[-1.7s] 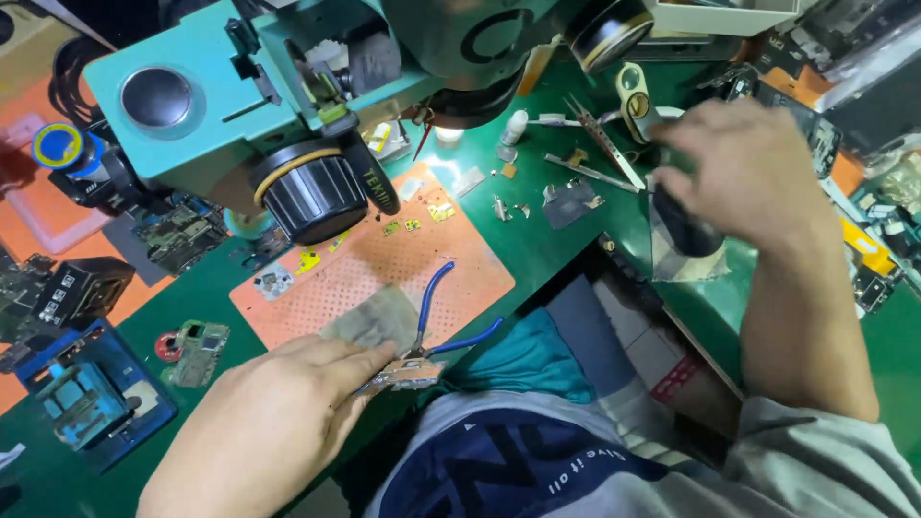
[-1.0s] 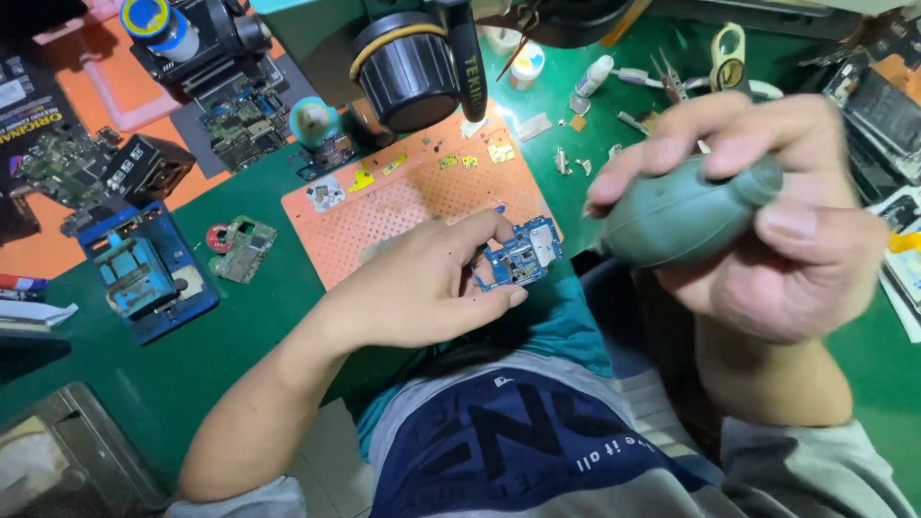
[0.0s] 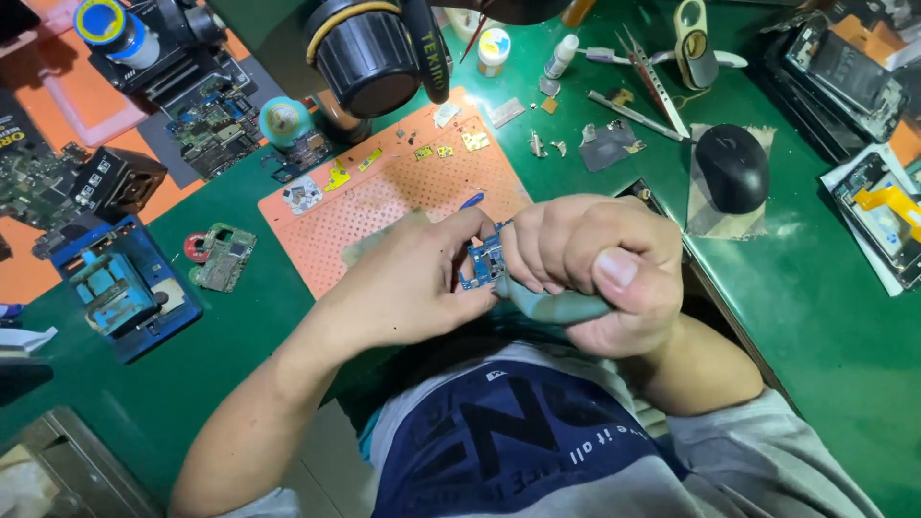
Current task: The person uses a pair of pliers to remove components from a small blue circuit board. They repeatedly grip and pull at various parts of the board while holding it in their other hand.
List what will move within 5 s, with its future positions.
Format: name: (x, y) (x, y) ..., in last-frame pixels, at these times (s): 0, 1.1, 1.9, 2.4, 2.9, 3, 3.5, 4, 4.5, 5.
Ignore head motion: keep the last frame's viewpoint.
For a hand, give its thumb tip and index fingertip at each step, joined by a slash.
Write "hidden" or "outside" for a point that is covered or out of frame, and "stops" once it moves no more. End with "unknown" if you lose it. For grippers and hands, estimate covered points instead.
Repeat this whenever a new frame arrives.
small blue circuit board: (486, 260) (446, 220) (452, 220) (454, 218) (454, 217) (454, 217) (455, 218) (454, 218) (457, 220) (461, 225)
green rubber air blower bulb: (554, 301) (694, 95) stops
left hand: (492, 290)/(477, 264) (447, 261)/(466, 172) (460, 260)/(456, 181) (465, 251)/(457, 173) (458, 240)/(458, 179) (457, 239)/(458, 180) (458, 246)/(458, 179) (459, 246)/(461, 175) (459, 251)/(459, 179) (463, 253)/(471, 185)
right hand: (599, 251)/(587, 286) (516, 236)/(518, 136) (477, 231)/(476, 167) (478, 229)/(477, 168) (475, 219)/(479, 168) (473, 222)/(479, 168) (472, 226)/(480, 167) (472, 226)/(481, 168) (476, 231)/(479, 169) (481, 232)/(482, 180)

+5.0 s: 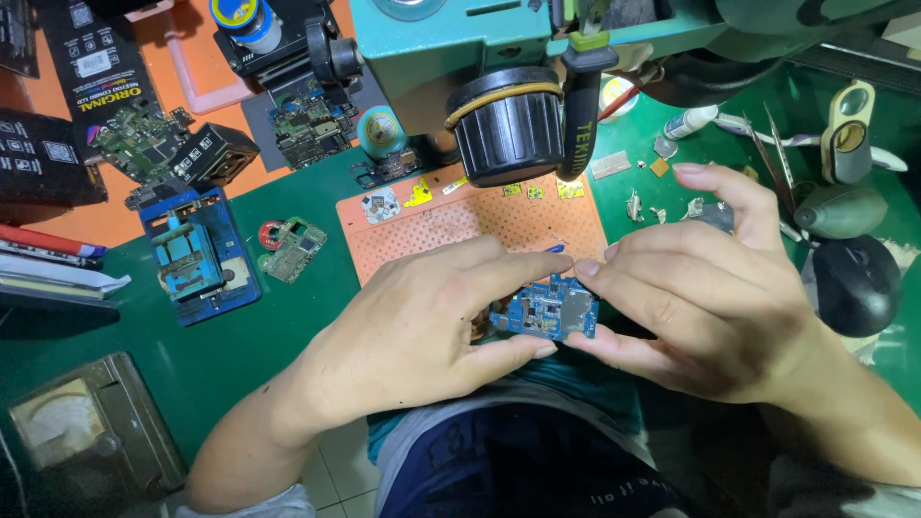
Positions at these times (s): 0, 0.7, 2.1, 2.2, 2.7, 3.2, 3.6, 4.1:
small blue circuit board: (548, 309) (551, 318) (478, 364) (489, 362) (494, 402) (469, 399) (472, 409) (476, 415)
blue-handled cutting pliers: (551, 252) (551, 252) (584, 344) (576, 353) (569, 382) (587, 362) (537, 366) (540, 378)
left hand: (545, 346)/(569, 267) (550, 351)/(543, 291) (442, 377)/(478, 343) (454, 378)/(484, 337) (475, 437)/(482, 343) (457, 423)/(460, 343) (480, 445)/(451, 382) (493, 446)/(465, 400)
right hand: (567, 320)/(585, 269) (575, 334)/(575, 282) (560, 340)/(534, 314) (528, 367)/(522, 335) (519, 397)/(523, 381) (594, 384)/(571, 348) (543, 386)/(542, 337) (531, 399)/(538, 348)

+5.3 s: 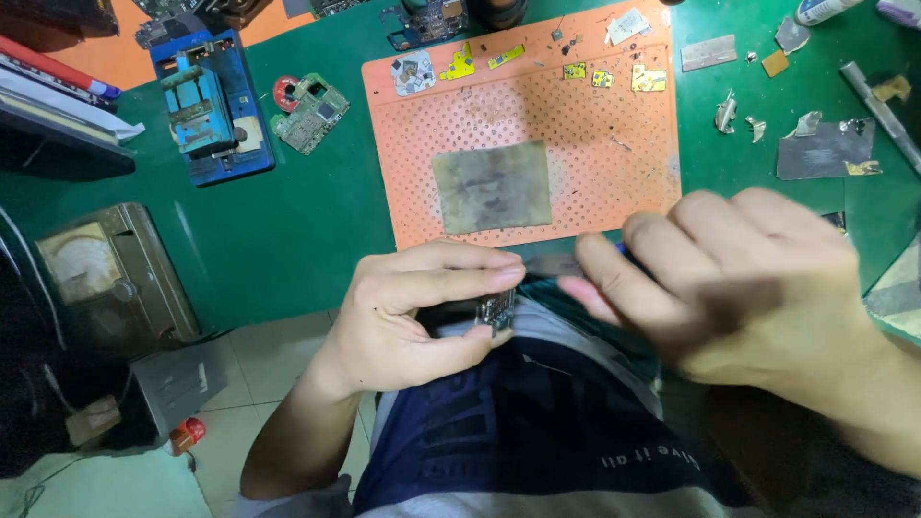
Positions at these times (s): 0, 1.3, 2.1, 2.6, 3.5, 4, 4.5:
small blue circuit board: (495, 312) (481, 295) (549, 197) (540, 216) (509, 279) (521, 285) (525, 291)
blue-handled cutting pliers: (573, 265) (585, 267) (633, 317) (620, 325) (634, 244) (635, 255) (632, 259)
left hand: (502, 326)/(510, 278) (459, 306)/(502, 232) (537, 135)/(650, 143) (476, 196)/(645, 181) (474, 296)/(514, 203) (490, 306)/(527, 207) (499, 310)/(536, 213)
right hand: (557, 267)/(617, 246) (566, 278)/(600, 231) (637, 332)/(615, 232) (628, 346)/(594, 256) (628, 261)/(646, 199) (621, 272)/(644, 213) (612, 277)/(640, 223)

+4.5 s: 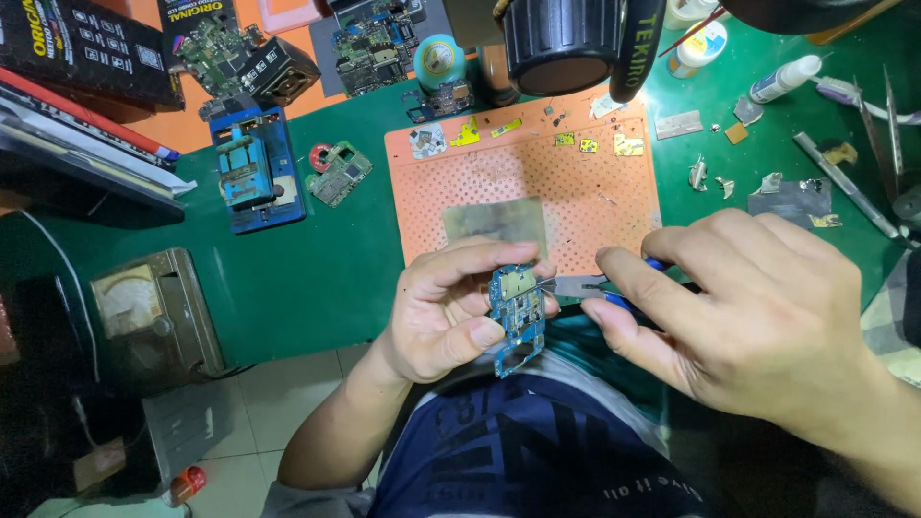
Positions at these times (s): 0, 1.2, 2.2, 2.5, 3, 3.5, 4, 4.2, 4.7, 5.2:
small blue circuit board: (517, 315) (499, 299) (523, 318) (523, 322) (503, 318) (494, 299) (502, 304) (504, 303) (501, 287) (498, 290)
left hand: (494, 331)/(526, 251) (474, 307)/(510, 233) (525, 356)/(516, 290) (527, 356)/(519, 293) (499, 335)/(520, 261) (477, 300)/(519, 244) (490, 314)/(521, 245) (492, 315)/(521, 245) (488, 265)/(524, 230) (484, 290)/(511, 228)
right hand: (588, 303)/(610, 259) (602, 297)/(614, 245) (586, 310)/(609, 259) (588, 312)/(623, 266) (570, 309)/(609, 271) (581, 302)/(605, 252) (579, 298)/(606, 257) (580, 297)/(610, 260) (574, 292)/(604, 271) (578, 285)/(598, 261)

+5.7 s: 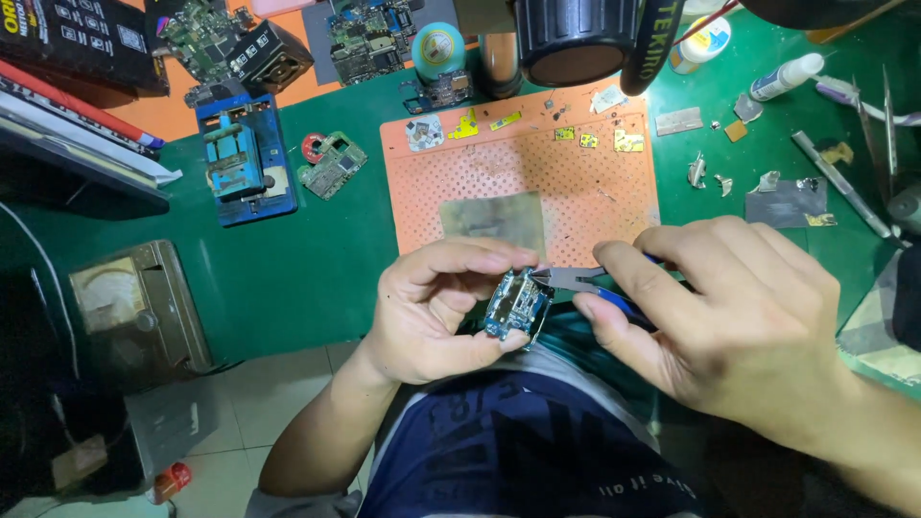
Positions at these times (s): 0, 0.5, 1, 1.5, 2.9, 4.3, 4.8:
small blue circuit board: (517, 307) (521, 311) (520, 316) (507, 322) (521, 342) (527, 308) (528, 313)
blue-handled cutting pliers: (593, 282) (599, 286) (598, 289) (602, 305) (601, 308) (596, 310) (591, 311)
left hand: (515, 346)/(501, 267) (521, 350)/(509, 277) (522, 348)/(510, 282) (511, 349)/(496, 301) (523, 336)/(536, 315) (529, 324)/(516, 315) (529, 317)/(528, 315)
right hand: (583, 291)/(609, 254) (587, 298)/(617, 260) (585, 301)/(619, 262) (590, 326)/(623, 269) (584, 326)/(624, 277) (577, 322)/(599, 292) (570, 322)/(607, 290)

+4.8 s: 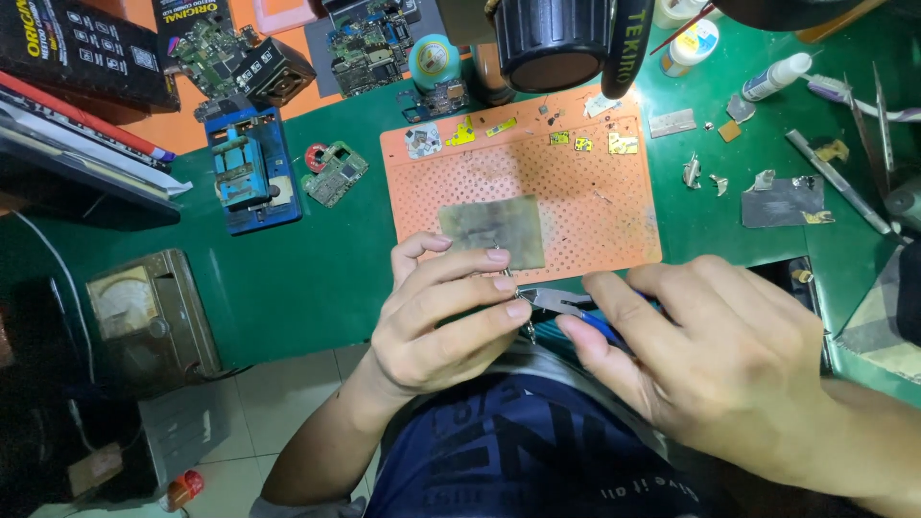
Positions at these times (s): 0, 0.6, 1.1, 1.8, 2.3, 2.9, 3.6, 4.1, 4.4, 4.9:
small blue circuit board: (521, 309) (488, 306) (480, 306) (485, 324) (483, 262) (480, 242) (472, 225) (471, 221) (479, 227) (487, 262)
blue-handled cutting pliers: (581, 307) (605, 290) (584, 309) (572, 281) (542, 241) (545, 251) (535, 238) (530, 234) (562, 225) (596, 258)
left hand: (522, 314)/(519, 311) (492, 340)/(450, 275) (488, 340)/(440, 290) (461, 334)/(437, 307) (497, 280)/(480, 235) (479, 267)/(477, 207) (487, 256)/(468, 244) (474, 238)/(465, 239) (495, 256)/(454, 192) (487, 277)/(489, 237)
right hand: (562, 317)/(597, 286) (577, 308)/(582, 266) (569, 328)/(577, 275) (528, 315)/(537, 311) (528, 255)/(528, 226) (548, 266)/(552, 230) (530, 250)/(536, 218) (525, 249)/(533, 216) (555, 240)/(566, 198) (583, 285)/(593, 213)

